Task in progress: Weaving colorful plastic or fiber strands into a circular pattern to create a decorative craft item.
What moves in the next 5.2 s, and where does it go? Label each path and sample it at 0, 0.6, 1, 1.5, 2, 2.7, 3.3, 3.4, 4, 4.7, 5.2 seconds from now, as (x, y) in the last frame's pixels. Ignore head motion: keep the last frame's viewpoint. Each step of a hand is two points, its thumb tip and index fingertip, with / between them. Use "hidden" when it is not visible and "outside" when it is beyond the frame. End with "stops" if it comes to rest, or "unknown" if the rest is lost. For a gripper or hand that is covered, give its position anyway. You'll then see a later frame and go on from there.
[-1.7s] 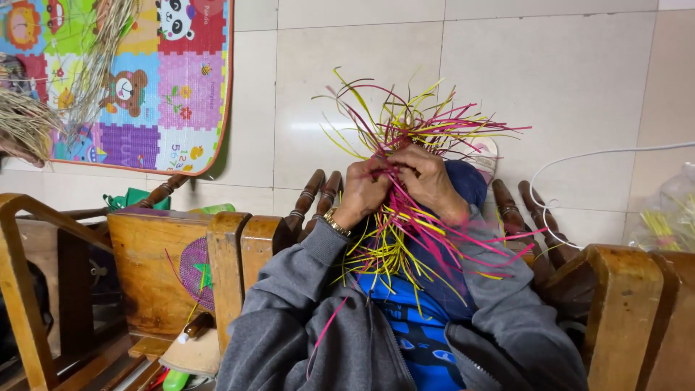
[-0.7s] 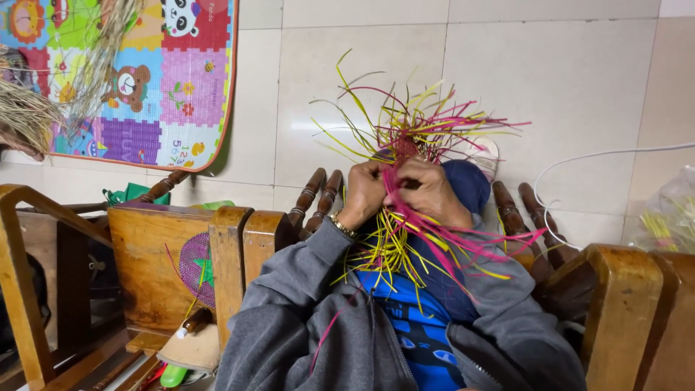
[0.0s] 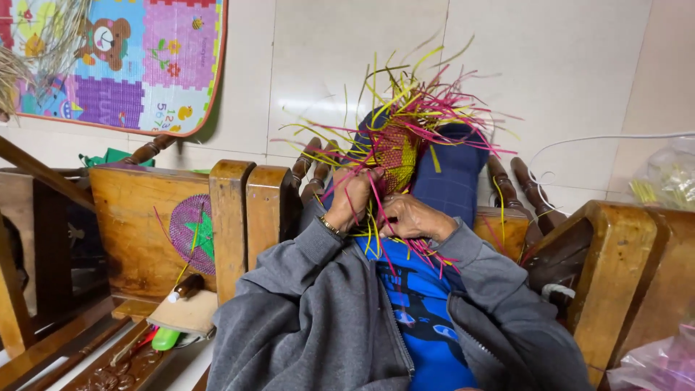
left hand: (383, 171)/(377, 178) (379, 168)/(383, 165) (381, 164)/(382, 161) (382, 164)/(383, 155) (389, 133)/(386, 149) (379, 163)/(379, 161) (376, 164)/(381, 163) (377, 164)/(383, 162) (386, 164)/(389, 165) (382, 152)/(382, 159) (393, 153)/(390, 153)
right hand: (377, 235)/(382, 229) (386, 167)/(382, 160) (389, 167)/(382, 158) (388, 167)/(387, 164) (339, 215)/(341, 213) (387, 172)/(385, 159) (385, 155)/(384, 155) (383, 157)/(382, 156) (393, 162)/(388, 162) (390, 165)/(388, 167) (395, 153)/(394, 151)

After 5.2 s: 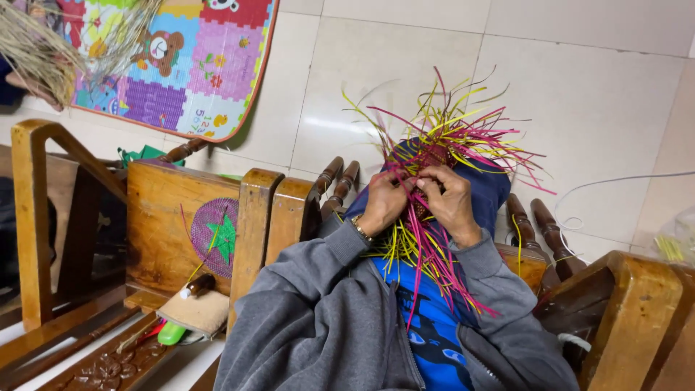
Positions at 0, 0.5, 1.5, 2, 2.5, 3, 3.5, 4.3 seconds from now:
right hand: (420, 179)/(419, 178) (415, 183)/(417, 178) (419, 183)/(418, 174) (419, 185)/(418, 181) (377, 233)/(374, 205) (411, 174)/(413, 170) (416, 181)/(416, 183) (415, 184)/(414, 185)

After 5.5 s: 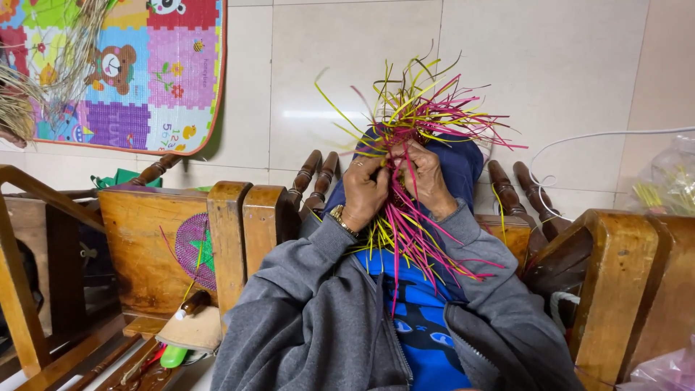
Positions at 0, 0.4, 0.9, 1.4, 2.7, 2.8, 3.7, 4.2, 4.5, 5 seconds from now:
right hand: (394, 158)/(387, 158) (396, 158)/(385, 162) (381, 179)/(377, 175) (388, 168)/(389, 162) (386, 149)/(388, 150) (384, 146)/(385, 146) (395, 164)/(390, 158) (393, 164)/(390, 161) (371, 191)/(373, 194) (383, 195)/(379, 191)

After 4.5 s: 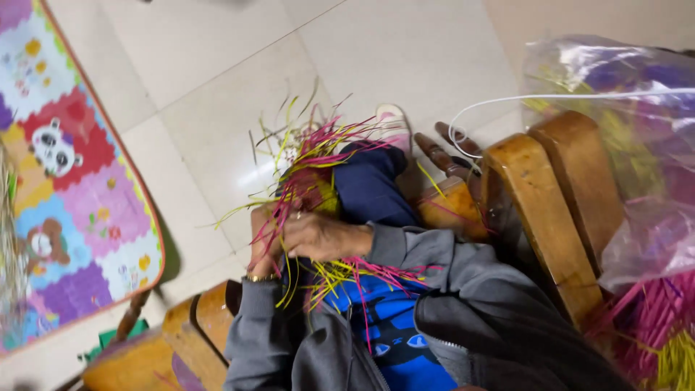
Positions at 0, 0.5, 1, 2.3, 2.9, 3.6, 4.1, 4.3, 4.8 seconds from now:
left hand: (292, 211)/(296, 213) (294, 209)/(298, 212) (290, 214)/(293, 210) (293, 212)/(295, 211) (282, 211)/(288, 215) (343, 257)/(340, 254) (368, 275)/(367, 277) (379, 285)/(380, 290) (333, 291)/(335, 287)
right hand: (281, 254)/(286, 254) (290, 253)/(284, 253) (296, 218)/(290, 209) (269, 208)/(274, 208) (303, 253)/(298, 236) (280, 363)/(270, 319) outside/(279, 390) outside (328, 302)/(328, 278)

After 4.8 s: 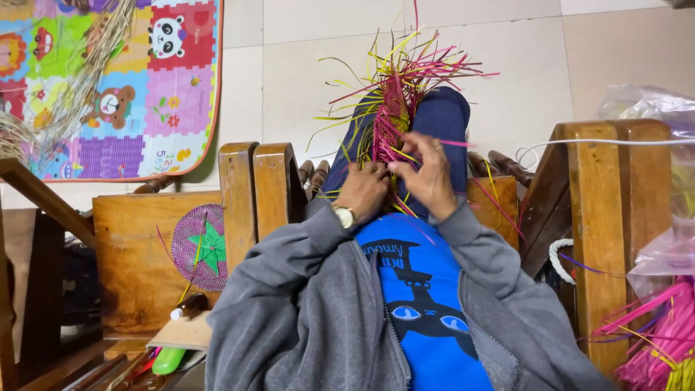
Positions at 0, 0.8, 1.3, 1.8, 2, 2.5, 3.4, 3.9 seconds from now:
pink and yellow round woven mat: (391, 122) (372, 120) (377, 115) (414, 92) (392, 96) (377, 109) (390, 96) (388, 97)
left hand: (381, 187)/(383, 187) (344, 198)/(344, 188) (355, 190)/(352, 182) (337, 150)/(331, 145) (340, 145)/(344, 139) (344, 158)/(339, 141) (322, 140)/(316, 130) (322, 146)/(320, 137)
right hand: (389, 169)/(401, 146) (368, 195)/(367, 164) (377, 199)/(369, 149) (452, 120)/(453, 98) (461, 116)/(457, 87) (437, 141)/(431, 123) (441, 126)/(429, 112) (435, 127)/(420, 115)

